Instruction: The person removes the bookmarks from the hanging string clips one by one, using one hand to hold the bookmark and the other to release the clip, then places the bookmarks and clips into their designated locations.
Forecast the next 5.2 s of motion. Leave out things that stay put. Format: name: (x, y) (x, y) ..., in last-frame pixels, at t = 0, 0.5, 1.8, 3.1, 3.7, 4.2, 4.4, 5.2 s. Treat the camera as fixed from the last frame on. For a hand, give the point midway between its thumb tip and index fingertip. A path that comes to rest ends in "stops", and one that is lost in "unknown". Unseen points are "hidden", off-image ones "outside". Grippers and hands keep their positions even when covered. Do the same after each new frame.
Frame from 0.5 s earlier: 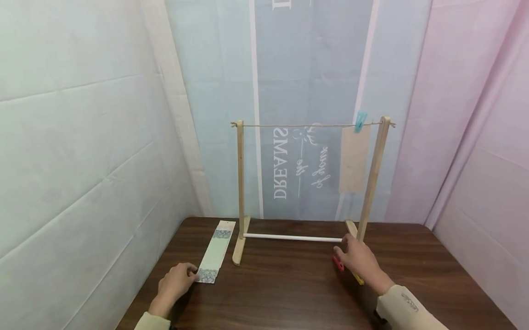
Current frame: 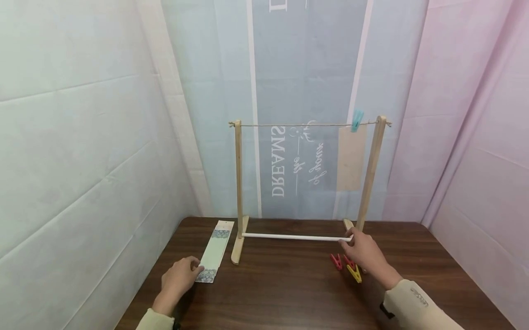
left hand: (203, 270) (218, 254) (255, 240) (289, 224) (304, 223) (312, 221) (315, 218) (320, 204)
right hand: (349, 243) (346, 228) (352, 202) (363, 165) (372, 147) (371, 138) (371, 132) (363, 113)

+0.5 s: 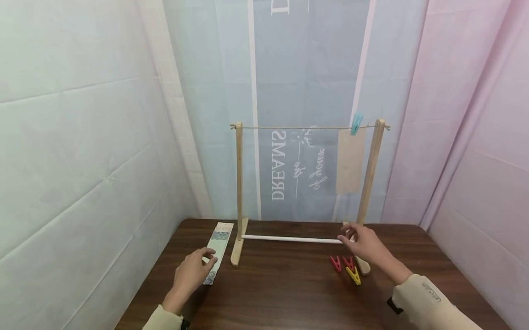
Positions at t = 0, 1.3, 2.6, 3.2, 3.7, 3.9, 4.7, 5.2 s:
left hand: (217, 260) (253, 247) (288, 233) (303, 232) (311, 230) (314, 228) (319, 213) (327, 210)
right hand: (345, 237) (352, 212) (364, 177) (375, 160) (373, 150) (374, 145) (367, 124) (368, 115)

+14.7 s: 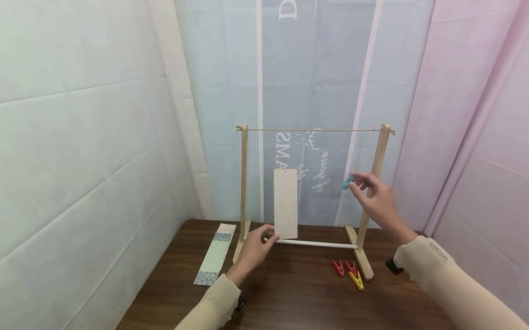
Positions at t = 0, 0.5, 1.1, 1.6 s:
plain beige bookmark: (286, 204) (281, 207) (277, 210) (271, 218)
light blue clothespin: (347, 182) (345, 193) (346, 203) (346, 213)
left hand: (283, 236) (278, 240) (273, 242) (266, 250)
right hand: (357, 182) (354, 194) (353, 204) (351, 215)

